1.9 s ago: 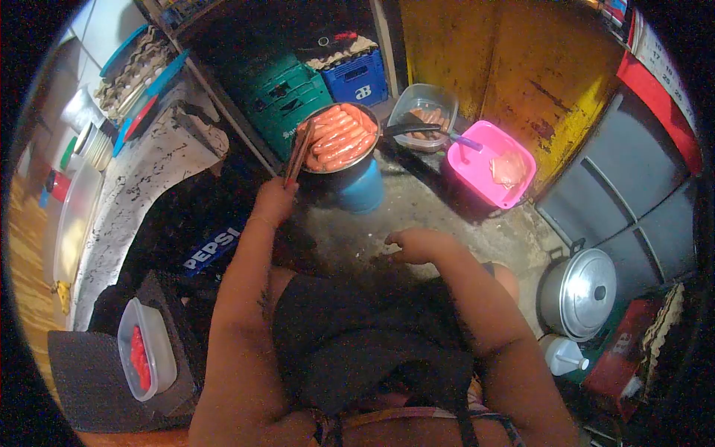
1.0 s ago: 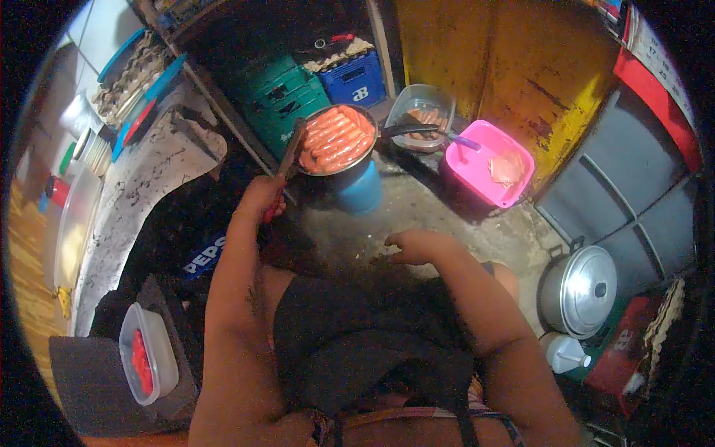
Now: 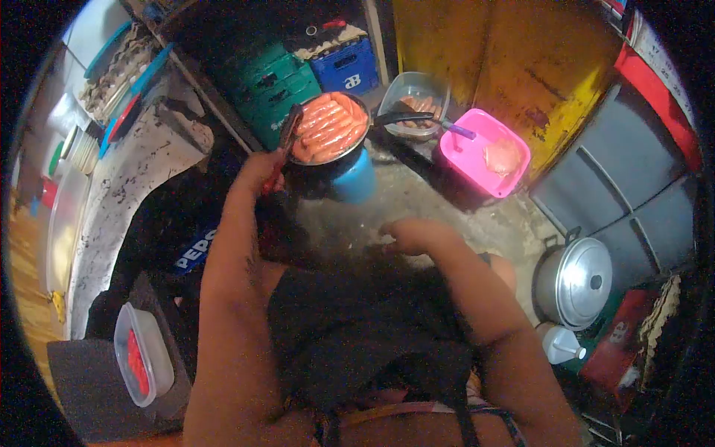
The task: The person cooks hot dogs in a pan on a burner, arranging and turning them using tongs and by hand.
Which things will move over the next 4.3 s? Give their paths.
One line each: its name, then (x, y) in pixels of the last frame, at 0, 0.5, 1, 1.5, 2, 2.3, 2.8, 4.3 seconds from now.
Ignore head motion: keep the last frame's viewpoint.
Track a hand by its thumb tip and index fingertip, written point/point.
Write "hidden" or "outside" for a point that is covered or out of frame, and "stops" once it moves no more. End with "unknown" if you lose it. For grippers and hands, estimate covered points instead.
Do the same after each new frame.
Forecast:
metal tongs with red handle: (286, 140) (286, 143) (290, 151) (285, 142) (283, 142) (282, 145) (285, 136) (297, 152)
left hand: (282, 152)/(280, 167) (282, 172)/(275, 175) (284, 186)/(275, 187) (288, 180)/(280, 179) (286, 172)/(280, 173) (286, 169)/(283, 172) (290, 176)/(280, 170) (291, 186)/(281, 167)

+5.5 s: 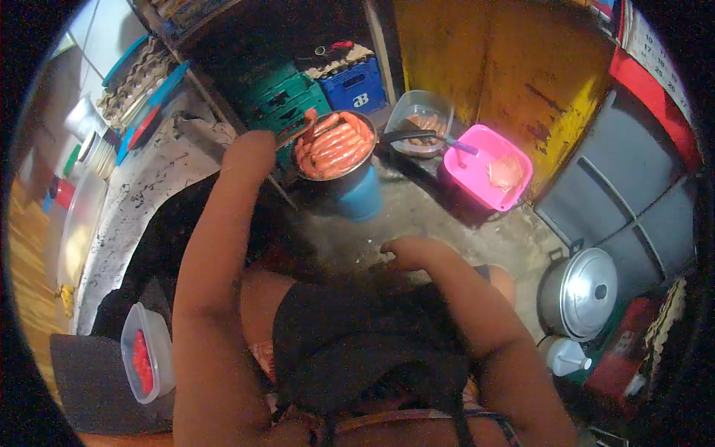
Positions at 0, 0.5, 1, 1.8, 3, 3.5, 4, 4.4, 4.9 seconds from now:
metal tongs with red handle: (287, 136) (325, 127) (322, 130) (316, 139) (319, 143) (330, 141) (340, 134) stops
hot dog: (309, 125) (334, 121) (331, 126) hidden hidden hidden hidden hidden hidden
left hand: (266, 149)/(266, 148) (308, 117)/(305, 118) (300, 124)/(297, 124) (292, 145)/(290, 146) (300, 156)/(296, 155) (306, 156)/(304, 146) (317, 127)/(319, 122) (320, 122)/(320, 121) (318, 121)/(319, 119)

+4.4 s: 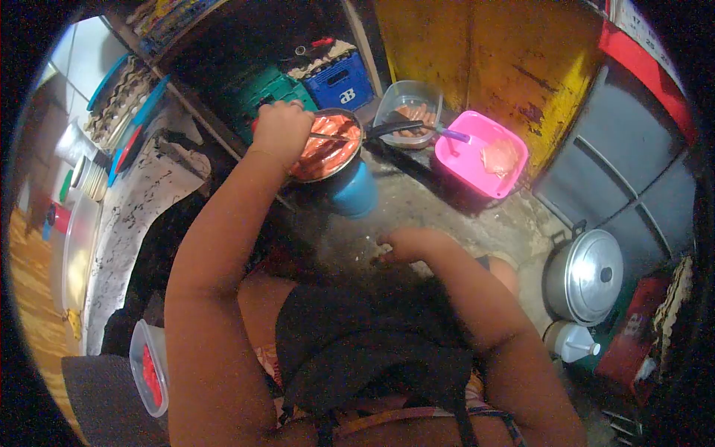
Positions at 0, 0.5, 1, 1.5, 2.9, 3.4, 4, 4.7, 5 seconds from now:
metal tongs with red handle: (323, 135) (323, 135) (325, 135) (316, 135) (291, 158) (277, 189) (295, 150) (293, 148) (293, 145)
hot dog: hidden hidden hidden hidden (308, 129) (321, 129) (321, 129) (324, 127) (321, 120)
left hand: (299, 124)/(299, 123) (297, 124)/(298, 122) (301, 124)/(301, 123) (289, 128)/(291, 125) (280, 193)/(270, 177) (266, 222)/(256, 209) (273, 174)/(265, 163) (269, 168)/(257, 160) (269, 167)/(260, 160)

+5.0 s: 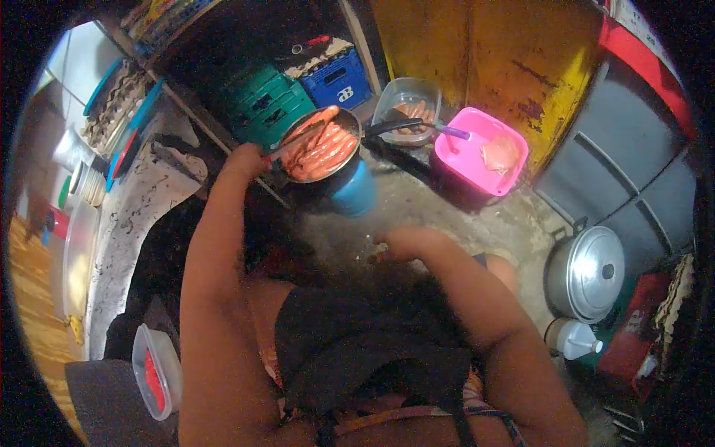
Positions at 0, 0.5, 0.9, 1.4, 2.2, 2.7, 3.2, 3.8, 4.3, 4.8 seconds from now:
metal tongs with red handle: (290, 145) (321, 149) (331, 147) (307, 147) (273, 179) (279, 172) (277, 173) (278, 177) (283, 177) (277, 187)
hot dog: (318, 120) (341, 116) (345, 125) stops
left hand: (267, 168)/(257, 161) (316, 166)/(313, 172) (333, 159)/(331, 170) (307, 176)/(303, 184) (269, 211)/(258, 217) (278, 189)/(274, 204) (274, 203)/(267, 209) (273, 199)/(267, 207) (280, 198)/(277, 206) (283, 212)/(274, 214)

